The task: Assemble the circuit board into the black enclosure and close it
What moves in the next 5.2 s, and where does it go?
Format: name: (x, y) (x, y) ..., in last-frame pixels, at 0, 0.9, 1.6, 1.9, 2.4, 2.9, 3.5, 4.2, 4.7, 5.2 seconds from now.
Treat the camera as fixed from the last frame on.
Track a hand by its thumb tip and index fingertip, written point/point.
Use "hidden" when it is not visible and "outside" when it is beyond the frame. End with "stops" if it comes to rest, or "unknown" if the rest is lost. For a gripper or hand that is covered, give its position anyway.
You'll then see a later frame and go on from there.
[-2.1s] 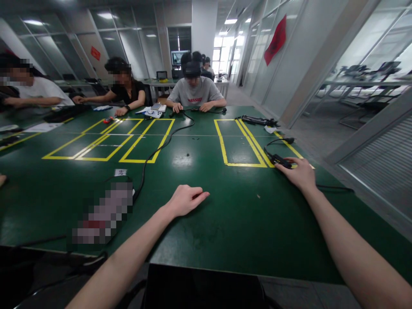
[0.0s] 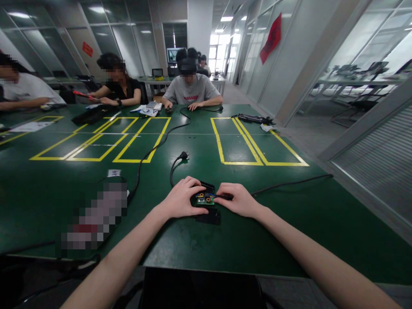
green circuit board with power cord: (205, 198) (205, 192) (204, 189) (205, 194) stops
black enclosure base: (208, 217) (206, 204) (206, 204) (206, 204) (206, 204) (206, 204) (206, 200) stops
left hand: (207, 215)/(208, 192) (205, 201)/(205, 187) (192, 191)/(195, 189) (190, 194)/(194, 193) (191, 197)/(193, 196) (191, 200)/(192, 198) (194, 197)/(194, 196) (193, 195)/(192, 199) (192, 196)/(192, 200) (194, 184)/(195, 182)
right hand: (212, 199)/(219, 203) (213, 192)/(217, 194) (211, 189)/(215, 192) (212, 195)/(216, 197) (212, 197)/(216, 199) (216, 191)/(216, 197) (217, 191)/(218, 197) (217, 191)/(219, 196) (219, 190)/(221, 194) (214, 184)/(213, 185)

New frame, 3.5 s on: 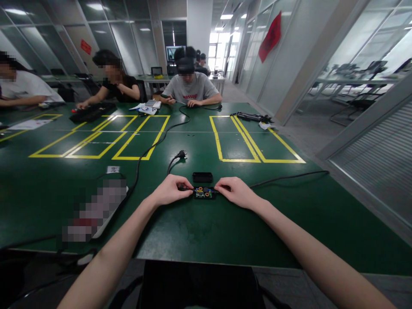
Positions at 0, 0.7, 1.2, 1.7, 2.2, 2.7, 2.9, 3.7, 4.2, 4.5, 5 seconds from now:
black enclosure lid: (203, 177) (203, 177) (203, 177) (203, 179) (203, 181) (204, 182) (204, 187) (204, 191) (206, 192) stops
left hand: (192, 193)/(192, 193) (191, 191)/(190, 195) (191, 192)/(190, 197) (192, 181)/(193, 179) (195, 181)/(194, 176) (195, 179)/(195, 181) (196, 182)/(195, 185) (198, 190)/(198, 189) (197, 192)/(200, 194) (200, 200)/(201, 194) (207, 201)/(206, 193)
right hand: (215, 188)/(216, 193) (215, 187)/(217, 192) (217, 187)/(219, 190) (212, 181)/(211, 182) (212, 180)/(210, 176) (213, 182)/(212, 181) (213, 185)/(213, 187) (213, 194)/(210, 192) (211, 199)/(211, 193) (211, 201)/(210, 194) (207, 201)/(208, 195)

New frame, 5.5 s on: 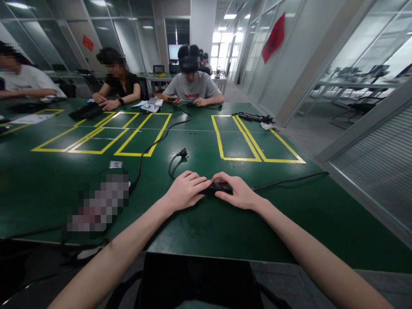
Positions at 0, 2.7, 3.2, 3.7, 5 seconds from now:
black enclosure base: (214, 191) (291, 163) (291, 162) (288, 164) (267, 162)
black enclosure lid: (214, 186) (292, 159) (292, 159) (290, 161) hidden
left hand: (206, 193)/(211, 184) (206, 191)/(211, 190) (206, 191)/(210, 191) stops
right hand: (213, 191)/(210, 184) (281, 159)/(289, 158) (279, 159)/(285, 158) (277, 162)/(282, 162) (269, 163)/(275, 161)

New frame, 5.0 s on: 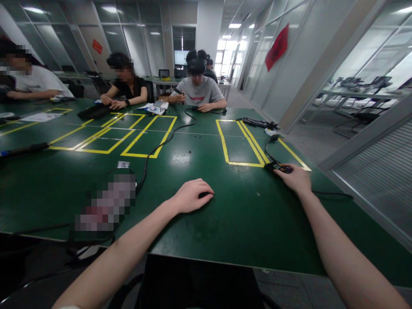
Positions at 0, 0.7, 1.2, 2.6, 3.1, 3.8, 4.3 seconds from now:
green circuit board with power cord: (285, 168) (214, 206) (214, 198) (210, 194) (210, 188) (210, 183) (210, 182)
black enclosure base: (271, 168) (210, 224) (211, 210) (211, 210) (211, 208) (210, 198) (211, 192)
black enclosure lid: hidden (204, 200) (211, 191) (211, 181) (210, 178) (211, 174) (211, 172)
left hand: (212, 196)/(214, 197) (214, 224)/(209, 202) (210, 210)/(209, 194) (196, 194)/(195, 194) (197, 188)/(196, 189) (199, 182)/(198, 183) (199, 180)/(198, 182)
right hand: (273, 169)/(279, 168) (212, 217)/(206, 205) (223, 195)/(227, 201) (220, 191)/(221, 196) (215, 203)/(217, 183) (214, 193)/(211, 177) (219, 183)/(215, 172)

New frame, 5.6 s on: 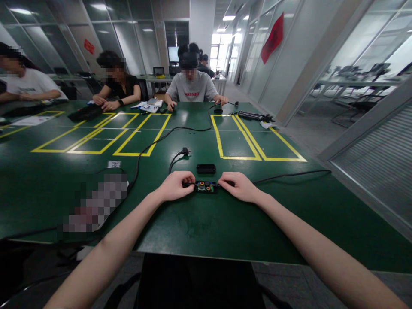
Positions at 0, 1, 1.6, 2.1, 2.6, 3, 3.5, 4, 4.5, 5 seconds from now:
black enclosure base: (206, 191) (205, 183) (205, 182) (205, 184) stops
left hand: (192, 187)/(193, 187) (193, 179)/(194, 182) (197, 187)/(201, 166) (199, 187)/(200, 174) (198, 187)/(199, 161) (199, 187)/(201, 164) (199, 187)/(200, 170) (198, 187)/(203, 168) (199, 187)/(203, 163) (200, 187)/(204, 166)
right hand: (218, 182)/(221, 190) (214, 176)/(217, 182) (215, 173)/(210, 167) (215, 173)/(211, 175) (215, 174)/(212, 167) (216, 174)/(210, 167) (215, 175)/(210, 170) (214, 176)/(210, 171) stops

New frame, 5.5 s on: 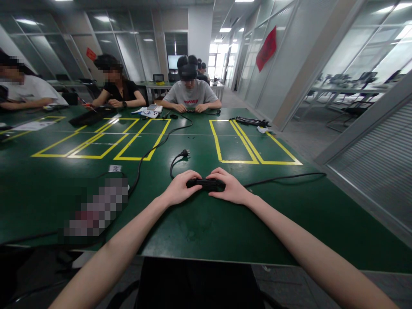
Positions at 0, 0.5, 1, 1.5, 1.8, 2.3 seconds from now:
left hand: (200, 186)/(202, 182) (204, 190)/(208, 181) (206, 192)/(208, 179) (208, 194)/(208, 185) (208, 194)/(207, 187) (208, 194)/(210, 187)
right hand: (210, 192)/(206, 181) (209, 190)/(207, 184) (210, 190)/(209, 183) (212, 192)/(211, 190) (209, 195)/(207, 186) (213, 198)/(216, 189)

